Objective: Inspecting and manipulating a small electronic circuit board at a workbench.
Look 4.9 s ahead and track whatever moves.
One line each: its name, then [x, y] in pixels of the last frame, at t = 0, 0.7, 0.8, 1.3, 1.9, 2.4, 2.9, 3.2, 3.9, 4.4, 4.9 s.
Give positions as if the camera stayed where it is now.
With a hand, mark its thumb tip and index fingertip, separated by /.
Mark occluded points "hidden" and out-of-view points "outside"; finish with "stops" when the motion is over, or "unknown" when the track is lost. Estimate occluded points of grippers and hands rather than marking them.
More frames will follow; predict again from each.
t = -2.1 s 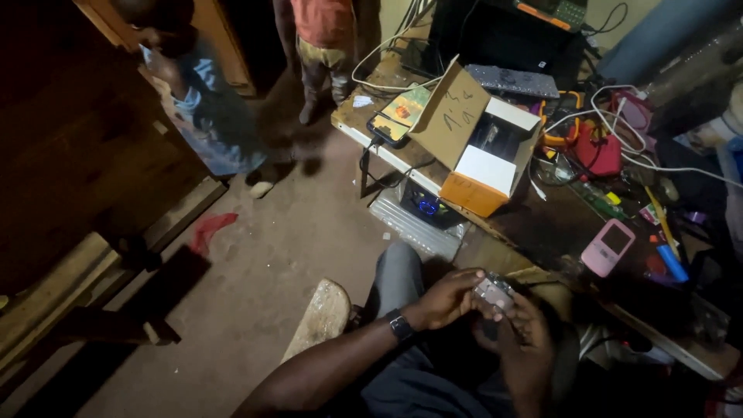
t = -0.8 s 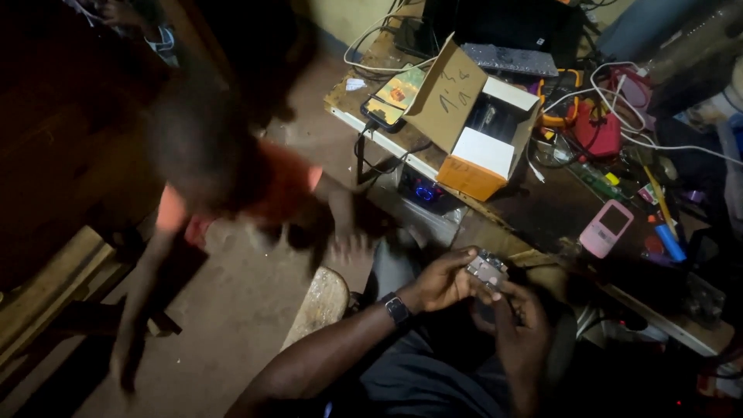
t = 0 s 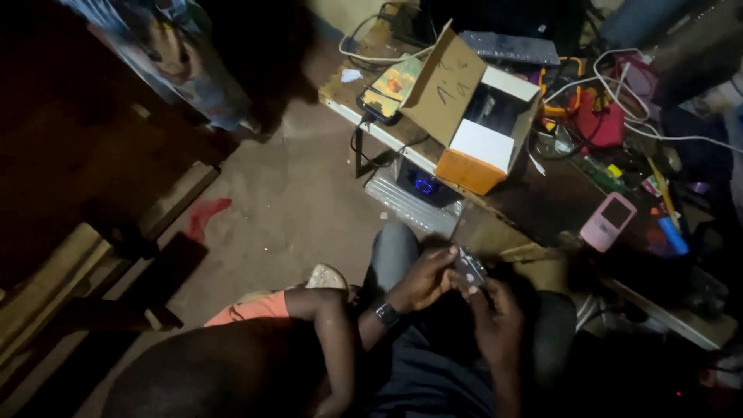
small blue circuit board with silver backing: [470, 268] [465, 269] [462, 267] [459, 265] [466, 273] [471, 260] [434, 244] [440, 254] [449, 260] [454, 274] [457, 268]
left hand: [456, 250]/[470, 263] [451, 252]/[463, 269] [451, 249]/[461, 266] [447, 245]/[446, 261] [455, 249]/[465, 263] [333, 368]/[333, 363] [415, 229]/[421, 249] [429, 239]/[434, 256] [439, 244]/[444, 259] [443, 257]/[444, 262] [443, 254]/[446, 258]
right hand: [474, 289]/[472, 280] [467, 293]/[467, 288] [471, 293]/[477, 284] [336, 313]/[329, 263] [233, 340]/[223, 329] [330, 281]/[325, 276] [459, 260]/[464, 249] [452, 266]/[459, 252] [460, 266]/[465, 254] [472, 277]/[482, 268] [470, 279]/[482, 264]

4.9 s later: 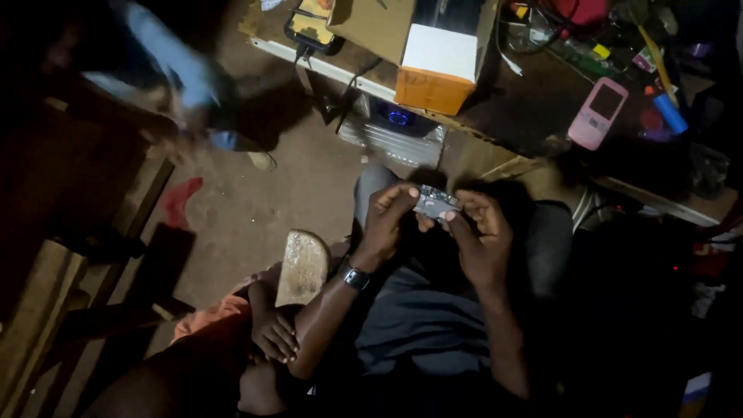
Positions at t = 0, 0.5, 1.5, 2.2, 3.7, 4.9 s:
small blue circuit board with silver backing: [435, 203] [437, 205] [450, 204] stops
left hand: [417, 192]/[422, 195] [417, 192]/[421, 195] [430, 208]/[441, 202] [429, 212]/[443, 198] [427, 212]/[439, 201] [439, 216]/[447, 204]
right hand: [451, 213]/[462, 193] [450, 211]/[460, 194] [469, 207]/[480, 191] [474, 209]/[485, 197] [467, 208]/[477, 195] [465, 215]/[471, 199]

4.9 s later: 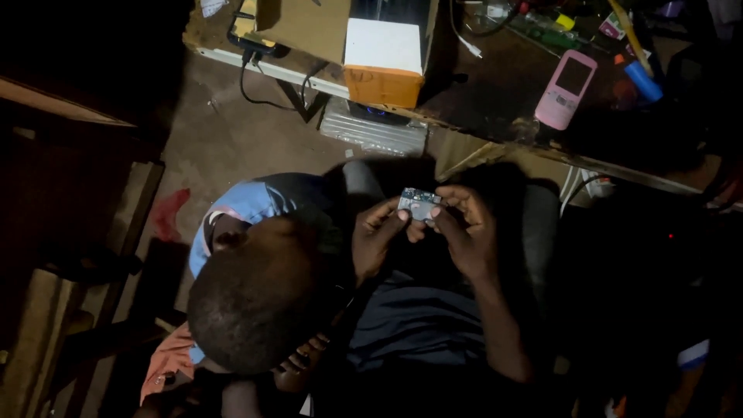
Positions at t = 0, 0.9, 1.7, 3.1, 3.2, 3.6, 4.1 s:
right hand: [435, 210]/[441, 193] [427, 211]/[431, 193] [424, 212]/[429, 195] [417, 208]/[424, 200] [415, 209]/[421, 203] [413, 210]/[418, 204] [429, 202]/[425, 196]

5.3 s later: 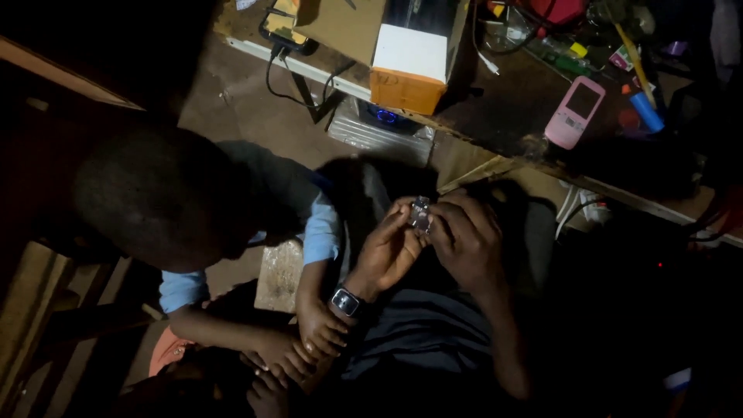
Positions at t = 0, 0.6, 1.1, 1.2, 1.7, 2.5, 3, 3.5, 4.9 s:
left hand: [405, 208]/[417, 200] [402, 209]/[412, 207] [396, 212]/[407, 211] [395, 212]/[406, 212] [397, 210]/[409, 208] [432, 254]/[402, 218] [403, 225]/[406, 209] [416, 228]/[418, 212] [426, 228]/[432, 215]
right hand: [432, 212]/[432, 207] [433, 216]/[432, 211] [441, 222]/[437, 215] [439, 224]/[434, 217] [440, 228]/[439, 213] [435, 237]/[447, 217] [437, 237]/[449, 218] [430, 220]/[426, 214] [438, 215]/[436, 215]

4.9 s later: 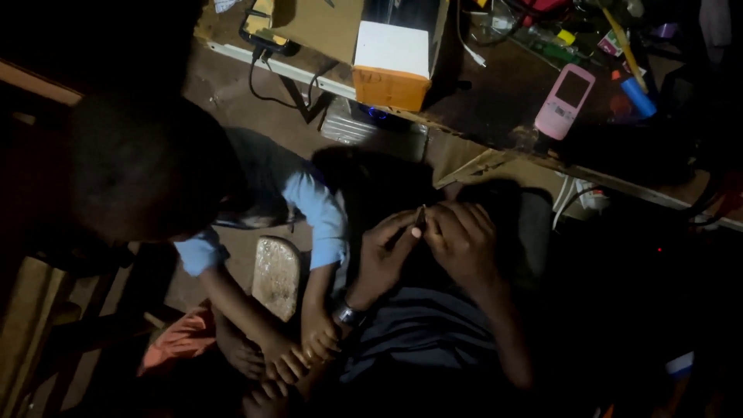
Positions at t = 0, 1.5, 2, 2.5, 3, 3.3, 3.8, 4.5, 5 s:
small blue circuit board with silver backing: [419, 221] [437, 231] [442, 234] [460, 232] [460, 231] [445, 208] [438, 182] [409, 158] [433, 163]
tiny metallic electronic component: hidden hidden hidden hidden hidden [470, 212] [501, 153] [501, 122] [501, 98]
left hand: [418, 227]/[423, 214] [433, 236]/[438, 227] [432, 233]/[440, 223] [446, 225]/[457, 217] [439, 221]/[449, 216] [424, 196]/[437, 191] [421, 173]/[434, 166] [390, 148]/[399, 140] [411, 158]/[422, 145]
right hand: [429, 215]/[428, 214] [442, 227]/[449, 225] [451, 226]/[455, 218] [468, 225]/[471, 217] [479, 209]/[474, 205] [485, 202]/[483, 196] [519, 163]/[523, 151] [497, 116]/[494, 102] [474, 164]/[474, 154]

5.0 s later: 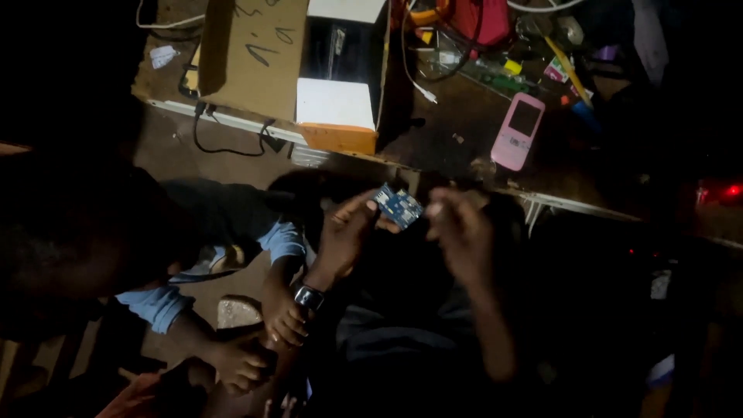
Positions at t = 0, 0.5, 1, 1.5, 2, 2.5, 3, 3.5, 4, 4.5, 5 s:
small blue circuit board with silver backing: [398, 206] [404, 208] [407, 211] [410, 214] [410, 216] [407, 212] [412, 206] [384, 216] [391, 215] stops
left hand: [375, 202]/[386, 188] [377, 206]/[389, 193] [376, 212]/[391, 198] [377, 216]/[393, 203] [380, 221]/[393, 205] [380, 208]/[374, 191] [410, 232]/[405, 197] [370, 211]/[390, 195] [374, 211]/[390, 197] [373, 207]/[392, 193] [376, 208]/[394, 199]
right hand: [439, 204]/[438, 191] [419, 218]/[422, 201] [424, 218]/[422, 196] [437, 218]/[425, 197] [438, 219]/[426, 199] [432, 219]/[429, 199] [416, 219]/[418, 194] [405, 227]/[401, 208] [405, 212]/[404, 202] [407, 205]/[405, 196] [402, 201]/[401, 194]

